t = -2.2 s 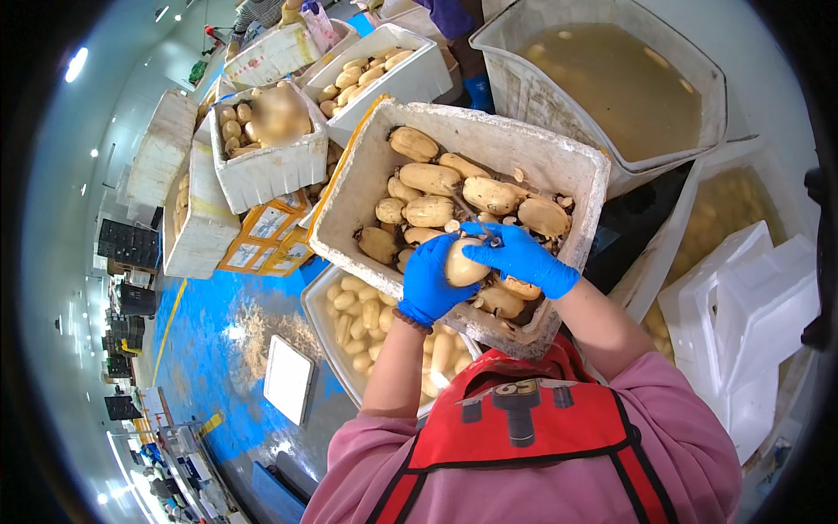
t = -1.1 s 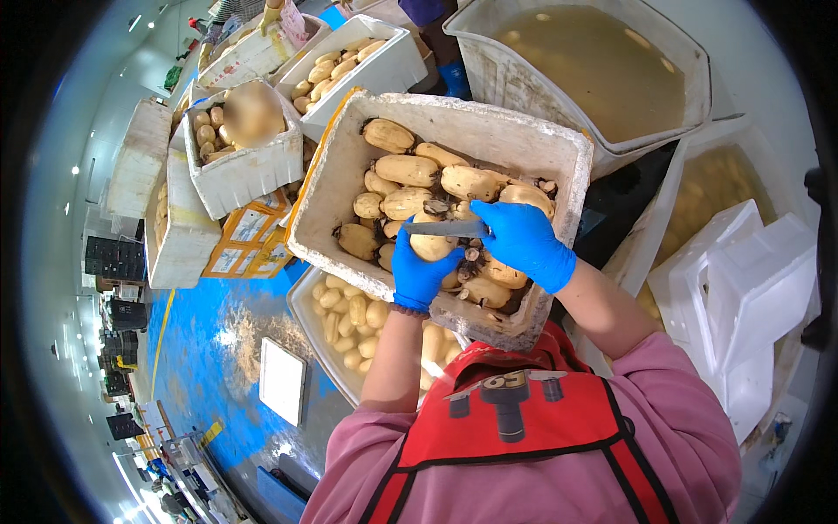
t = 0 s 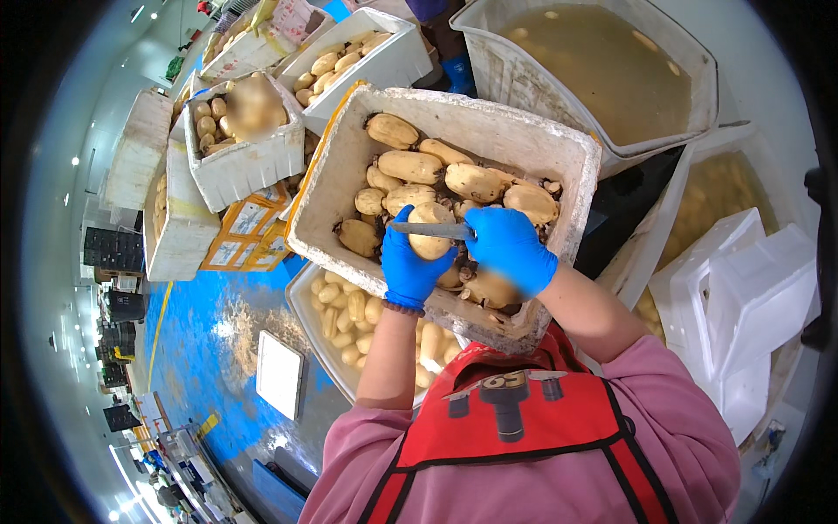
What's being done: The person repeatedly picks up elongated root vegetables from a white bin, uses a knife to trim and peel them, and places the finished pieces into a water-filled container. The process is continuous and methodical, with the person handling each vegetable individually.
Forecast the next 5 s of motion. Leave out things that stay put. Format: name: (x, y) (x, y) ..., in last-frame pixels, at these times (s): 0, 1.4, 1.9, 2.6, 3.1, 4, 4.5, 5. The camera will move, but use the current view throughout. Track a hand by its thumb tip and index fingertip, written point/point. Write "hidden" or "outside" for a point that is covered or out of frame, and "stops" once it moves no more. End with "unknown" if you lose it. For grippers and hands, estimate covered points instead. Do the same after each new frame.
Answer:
knife with wooden handle: (443, 231) hidden (641, 153) (628, 207) (633, 216) (504, 205) (480, 255) (476, 272)
plump lotus root piece: (429, 231) (618, 135) (610, 124) (597, 107) stops
oval lotus root segment: (530, 202) (530, 202) (530, 202) (530, 202) (529, 200) (413, 254) (422, 280) (419, 293)
speckled lotus root segment: (474, 182) (474, 182) (474, 182) (474, 182) (470, 180) (405, 200) (413, 214) (436, 227)
long lotus root segment: (410, 166) (410, 166) (410, 166) (410, 166) (412, 164) (405, 166) (408, 169) (440, 156)
left hand: (454, 249)/(413, 211) (486, 255)/(476, 230) (463, 226)/(465, 225) (502, 194)/(508, 202) (521, 196)/(534, 206) (391, 253)/(433, 242) (415, 276)/(439, 274) (446, 326)/(417, 282)
right hand: (473, 233)/(477, 232) (613, 126)/(627, 129) (630, 166)/(626, 170) (606, 217)/(595, 210) (611, 225)/(601, 220) (488, 240)/(482, 225) (477, 263)/(469, 254) (470, 282)/(468, 274)

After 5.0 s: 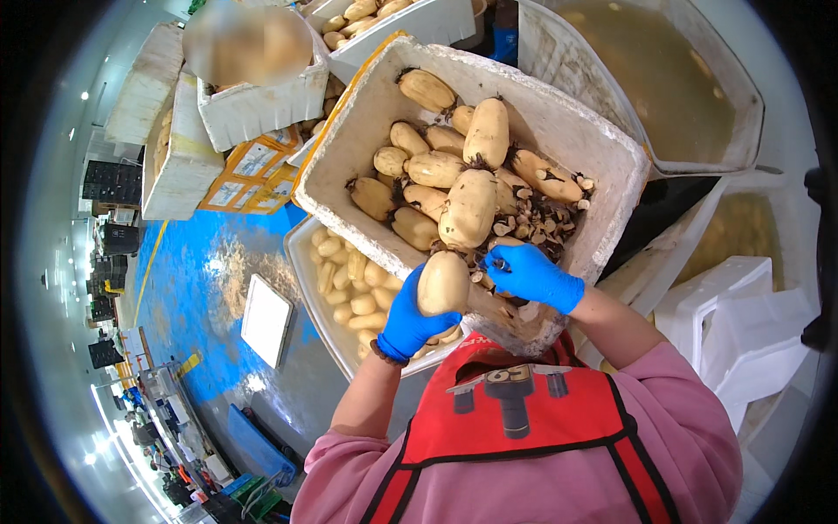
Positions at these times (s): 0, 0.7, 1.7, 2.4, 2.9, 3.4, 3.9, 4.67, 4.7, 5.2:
knife with wooden handle: (499, 263) (495, 269) hidden (472, 230) (469, 241) (534, 183) (577, 176) (508, 223) (503, 226) (591, 185)
oval lotus root segment: (444, 284) (463, 285) (471, 265) (465, 240) (460, 243) (462, 226) (517, 217) (492, 240) (493, 241) (479, 204)
speckled lotus root segment: (469, 210) (494, 225) (495, 200) stops
long lotus root segment: (487, 132) (524, 163) stops
left hand: (462, 319)/(435, 263) (477, 320)/(441, 265) (485, 307)/(449, 218) (453, 278)/(456, 210) (456, 277)/(449, 211) (460, 270)/(450, 193) (484, 232)/(472, 196) (486, 248)/(476, 207) (486, 250)/(476, 209) (473, 239)/(440, 180)
right hand: (492, 272)/(490, 263) (504, 285)/(506, 291) (469, 262)/(473, 267) (498, 234)/(490, 207) (499, 242)/(492, 219) (517, 208)/(500, 217) (553, 190)/(546, 179) (529, 224)/(523, 202) (528, 228)/(521, 209) (554, 185)/(553, 183)

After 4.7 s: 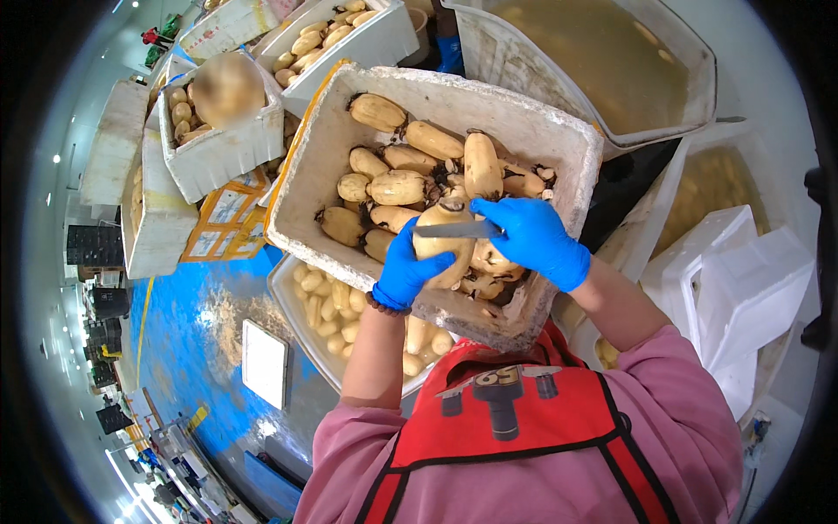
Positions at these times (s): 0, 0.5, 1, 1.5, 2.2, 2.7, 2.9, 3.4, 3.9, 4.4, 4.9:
knife with wooden handle: (463, 229) (543, 173) (608, 128) (643, 113) (563, 161) (445, 234) (448, 236) (463, 219) (453, 216) (438, 212) (473, 158)
oval lotus root segment: (444, 244) (416, 218) (553, 131) (621, 121) (608, 95) (593, 67) stops
speckled lotus root segment: (492, 255) (492, 255) (492, 255) (511, 240) (506, 209) (432, 266) (430, 271) (447, 256) (440, 206) (429, 216) (431, 225)
long lotus root segment: (482, 166) (482, 166) (482, 166) (493, 157) (485, 153) (448, 155) (456, 165) (463, 164) (458, 158) stops
left hand: (451, 255)/(436, 218) (434, 248)/(395, 197) (479, 162)/(482, 143) (508, 240)/(513, 248) (506, 211)/(509, 200) (449, 287)/(419, 244) (449, 295)/(418, 245) (452, 264)/(449, 245) (454, 245)/(425, 191) (451, 254)/(408, 191) (432, 256)/(410, 191)
right hand: (489, 226)/(478, 210) (511, 181)/(510, 179) (582, 143)/(567, 132) (627, 106)/(625, 122) (548, 170)/(538, 158) (471, 245)/(466, 236) (469, 247)/(470, 241) (473, 231)/(478, 232) (479, 228)/(484, 230) (470, 210)/(475, 208) (464, 188)/(467, 192)

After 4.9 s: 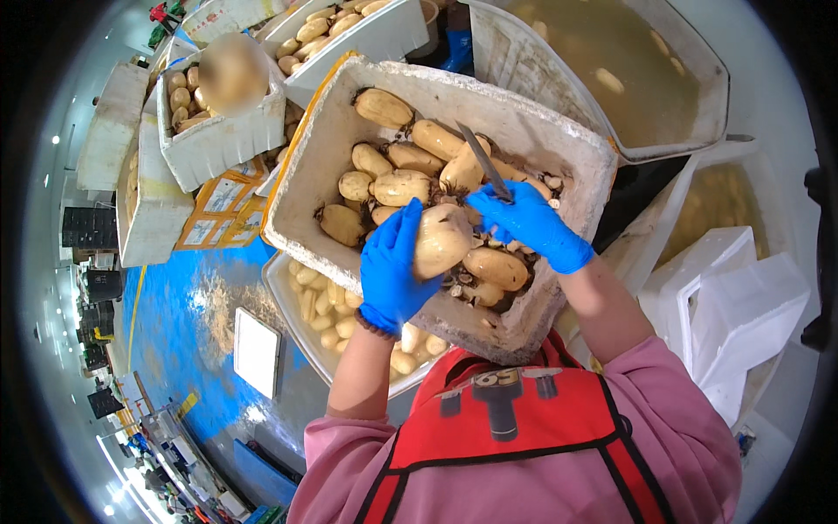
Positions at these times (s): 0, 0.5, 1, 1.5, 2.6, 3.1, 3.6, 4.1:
knife with wooden handle: (487, 168) (490, 177) (477, 217) (449, 236) (577, 162) (660, 120) (641, 104) (491, 205)
speckled lotus root segment: (441, 240) (426, 215) (423, 220) (436, 237) (507, 159) (636, 132) hidden hidden
long lotus root segment: (465, 168) (465, 168) (465, 168) (465, 168) hidden (463, 167) (458, 168) (479, 243)
left hand: (438, 268)/(420, 201) (405, 233)/(425, 208) (387, 218)/(416, 193) (458, 263)/(425, 220) (482, 145)/(499, 142) (475, 202)/(439, 170) (478, 182)/(444, 161) (483, 241)/(480, 202)
right hand: (476, 200)/(478, 201) (463, 217)/(464, 212) (457, 240)/(460, 207) (488, 235)/(482, 215) (549, 177)/(532, 166) (647, 119)/(646, 133) (628, 114)/(626, 119) (514, 207)/(506, 187)

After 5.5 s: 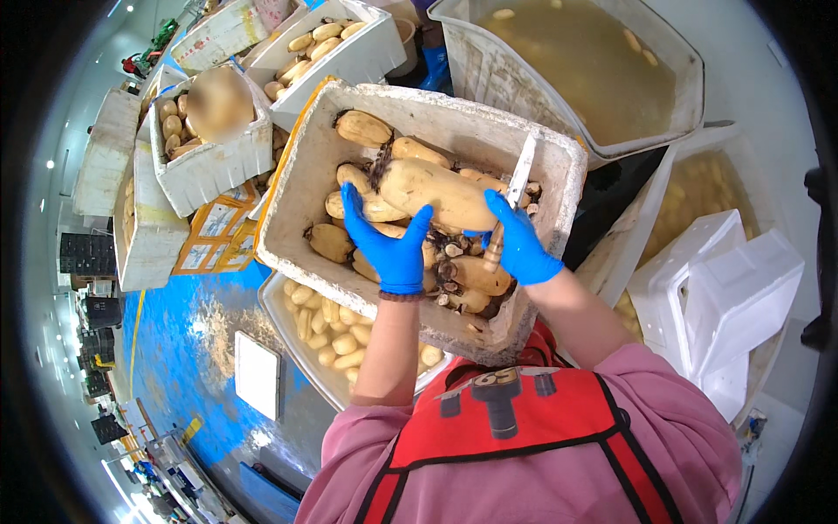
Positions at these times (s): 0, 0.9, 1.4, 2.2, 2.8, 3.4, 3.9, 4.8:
knife with wooden handle: (517, 181) (441, 219) (474, 198) (567, 148) (608, 128) (657, 197) (642, 234) (485, 231)
long lotus root segment: (437, 195) (433, 232) (407, 223) (615, 112) (607, 119) (596, 129) stops
ridged lotus root segment: (380, 207) (380, 207) (380, 207) (380, 207) (380, 207) (380, 207) (381, 202) (418, 227)
small round lotus root segment: (338, 204) (338, 204) (338, 204) (338, 204) (338, 204) (338, 204) (341, 203) (417, 153)
left hand: (422, 204)/(356, 185) (451, 262)/(414, 215) (392, 205)/(407, 201) (409, 198)/(404, 191) (414, 273)/(421, 223) (383, 212)/(366, 201) (377, 187)/(393, 196) (431, 257)/(406, 222)
right hand: (488, 197)/(476, 200) (466, 211)/(466, 204) (453, 217)/(456, 200) (620, 112)/(630, 115) (597, 132)/(602, 136) (637, 205)/(627, 201) (620, 243)/(612, 237) (499, 242)/(489, 229)

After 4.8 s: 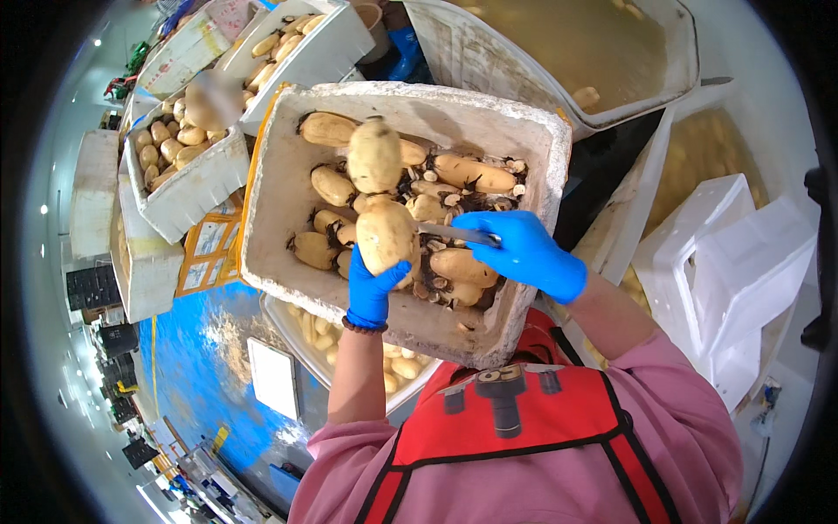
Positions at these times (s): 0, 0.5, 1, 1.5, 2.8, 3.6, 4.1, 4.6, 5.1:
knife with wooden handle: (458, 233) (429, 235) (449, 221) (477, 201) (398, 171) (524, 139) (510, 156) (496, 173) (481, 190)
ridged lotus root segment: (385, 237) (406, 270) (406, 252) (402, 237) (365, 262) (447, 186) (604, 90) (584, 100) hidden
small round lotus root segment: (375, 156) (430, 186) (504, 205) (504, 205) (504, 205) (504, 205) (504, 205) (493, 195) (438, 180)
left hand: (406, 265)/(379, 227) (424, 296)/(392, 254) (423, 283)/(386, 224) (398, 257)/(378, 217) (382, 275)/(347, 228) (372, 197)/(369, 180) (494, 228)/(496, 189) (494, 205)/(485, 182) (430, 184)/(437, 174)
right hand: (475, 244)/(462, 231) (440, 244)/(441, 238) (438, 249)/(440, 243) (443, 239)/(429, 213) (393, 200)/(408, 212) (485, 172)/(479, 155) (603, 85)/(618, 80) (580, 104)/(592, 96) (460, 198)/(464, 155)

